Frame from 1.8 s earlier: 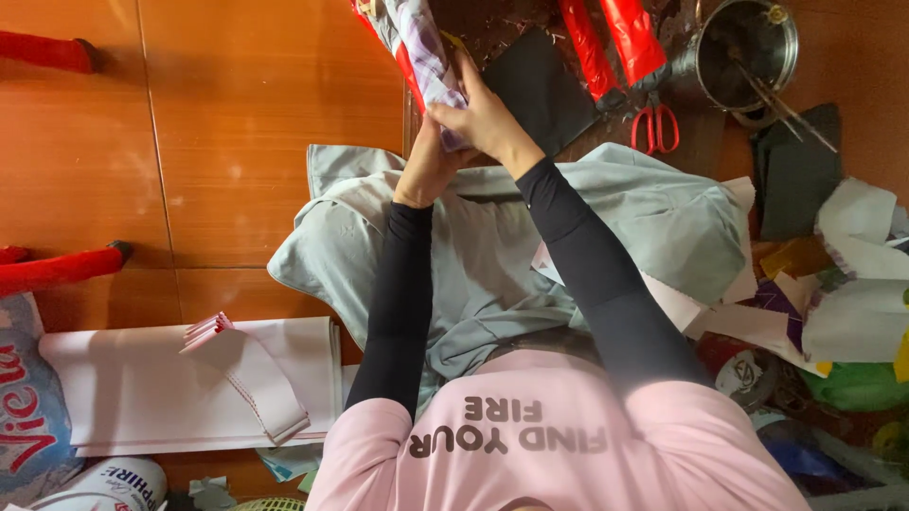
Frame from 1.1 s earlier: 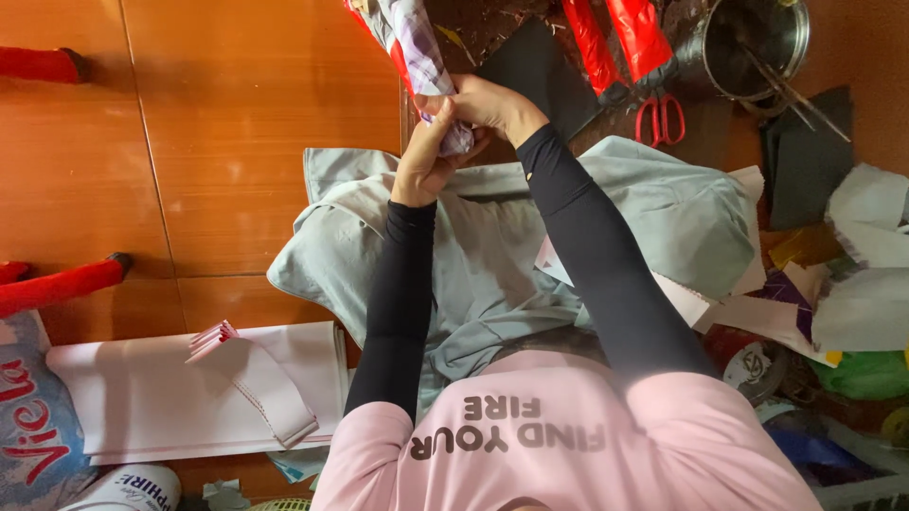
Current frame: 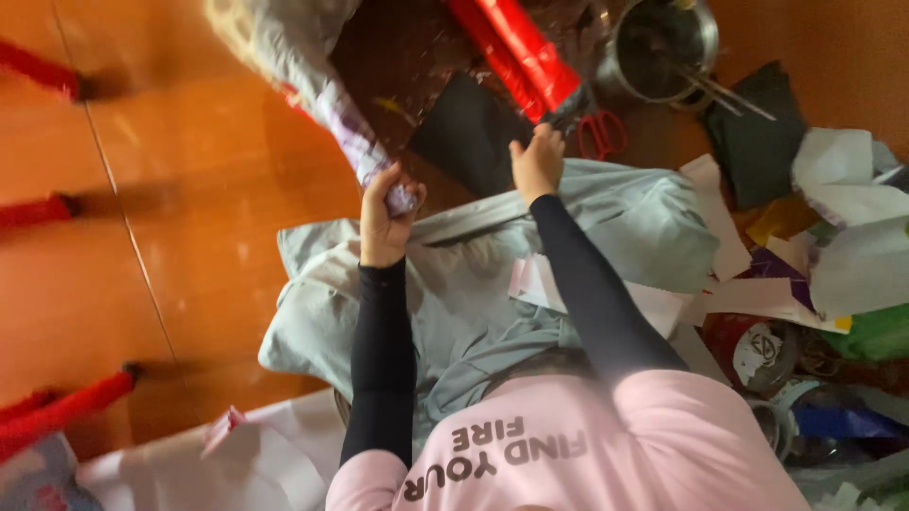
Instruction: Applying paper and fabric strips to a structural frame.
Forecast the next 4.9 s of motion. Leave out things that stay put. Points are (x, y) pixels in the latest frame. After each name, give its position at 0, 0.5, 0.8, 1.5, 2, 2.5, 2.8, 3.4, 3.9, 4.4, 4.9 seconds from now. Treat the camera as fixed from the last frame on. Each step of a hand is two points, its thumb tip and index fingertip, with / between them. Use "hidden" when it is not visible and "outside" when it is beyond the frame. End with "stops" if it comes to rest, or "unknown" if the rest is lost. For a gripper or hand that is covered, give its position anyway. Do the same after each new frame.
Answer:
paper-covered bamboo animal frame with red legs: (301, 50) outside outside outside outside outside outside (323, 124) stops
black paper square: (466, 131) (469, 132) (482, 142) (489, 178) (487, 185) (484, 184) (487, 176) (466, 197) (425, 200) (384, 214) (375, 218)
left hand: (394, 166)/(392, 175) (380, 170)/(382, 171) (375, 176)/(380, 183) (341, 168)/(381, 175) (324, 174)/(378, 175) (326, 176)/(377, 152) (353, 190)/(372, 181) (413, 202)/(418, 198) (392, 207)/(397, 195) (365, 213)/(377, 203) (366, 208)/(384, 191)
right hand: (514, 142)/(537, 128) (490, 143)/(498, 136) (487, 169)/(496, 148) (478, 192)/(487, 161) (474, 198)/(482, 163) (473, 199)/(479, 170) (483, 194)/(483, 176) (438, 265)/(438, 251) (468, 190)/(463, 172) (438, 182)/(429, 156) (437, 222)/(409, 217)

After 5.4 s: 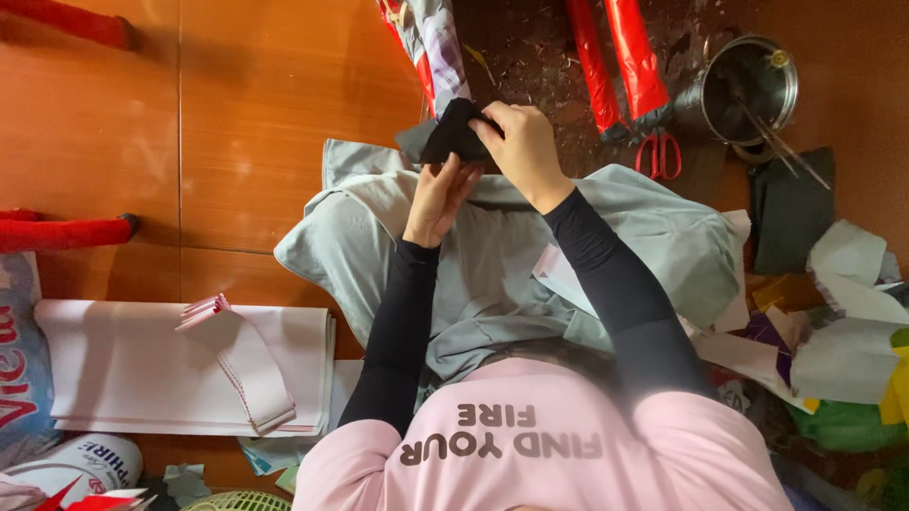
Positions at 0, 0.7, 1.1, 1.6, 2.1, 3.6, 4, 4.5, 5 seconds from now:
paper-covered bamboo animal frame with red legs: (433, 35) (436, 46) (434, 54) (433, 56) (427, 41) (435, 60) (422, 58) (442, 64) outside
black paper square: (452, 136) (458, 142) (472, 158) (481, 162) (485, 161) (474, 165) (474, 163) (470, 152) (467, 149)
left hand: (452, 153)/(459, 136) (444, 140)/(452, 129) (435, 132)/(439, 115) (452, 126)/(443, 106) (468, 132)/(467, 121) (451, 126)/(487, 129) (475, 132)/(490, 137) (477, 135)/(485, 139) (451, 116)/(471, 97)
right hand: (474, 121)/(483, 119) (453, 112)/(479, 86) (452, 130)/(458, 83) (455, 134)/(462, 88) (534, 98)/(521, 83) (431, 100)/(461, 36) (409, 85)/(428, 20) (513, 123)/(529, 84) (425, 112)/(433, 50)

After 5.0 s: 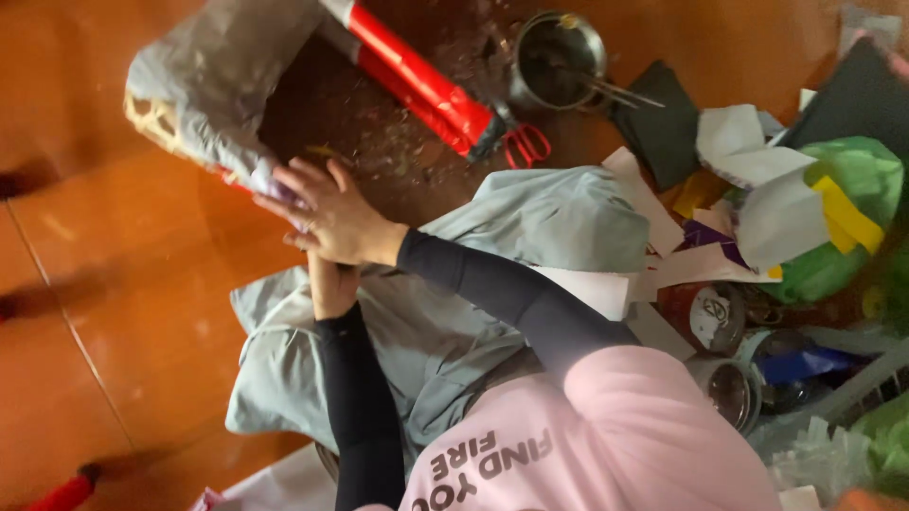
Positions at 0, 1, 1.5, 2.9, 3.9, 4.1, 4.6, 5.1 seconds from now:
paper-covered bamboo animal frame with red legs: (227, 71) (237, 56) (240, 61) (240, 35) (246, 147) (254, 154) (267, 156) (267, 156)
black paper square: (355, 239) (331, 243) (328, 247) (320, 244) (367, 222) (382, 240) (388, 232) (394, 224)
red paper strip with white backing: hidden hidden (549, 292) (644, 132) (425, 177) (389, 199) (382, 193) (370, 202)
left hand: (317, 224)/(328, 198) (329, 219)/(336, 225) (324, 223)/(330, 227) (320, 223)/(326, 221) (320, 216)/(348, 214) (314, 222)/(321, 199) (274, 243)/(308, 217) (328, 230)/(335, 221)
right hand: (287, 237)/(260, 191) (484, 229)/(490, 191) (535, 282)/(524, 243) (556, 51)/(563, 41) (368, 211)/(339, 202) (341, 245)/(309, 239) (345, 246)/(309, 250) (386, 193)/(379, 221)

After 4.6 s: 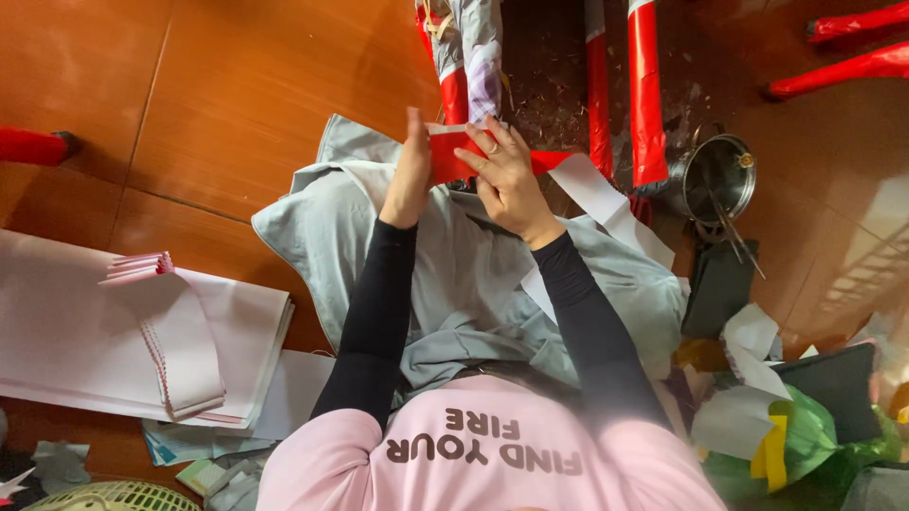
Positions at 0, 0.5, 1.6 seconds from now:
red paper strip with white backing: (547, 162) (517, 156) (551, 154)
left hand: (414, 109)/(449, 115) (461, 142)/(468, 140) (482, 147)/(479, 130)
right hand: (482, 173)/(456, 149) (535, 162)/(506, 175) (528, 159)/(531, 170)

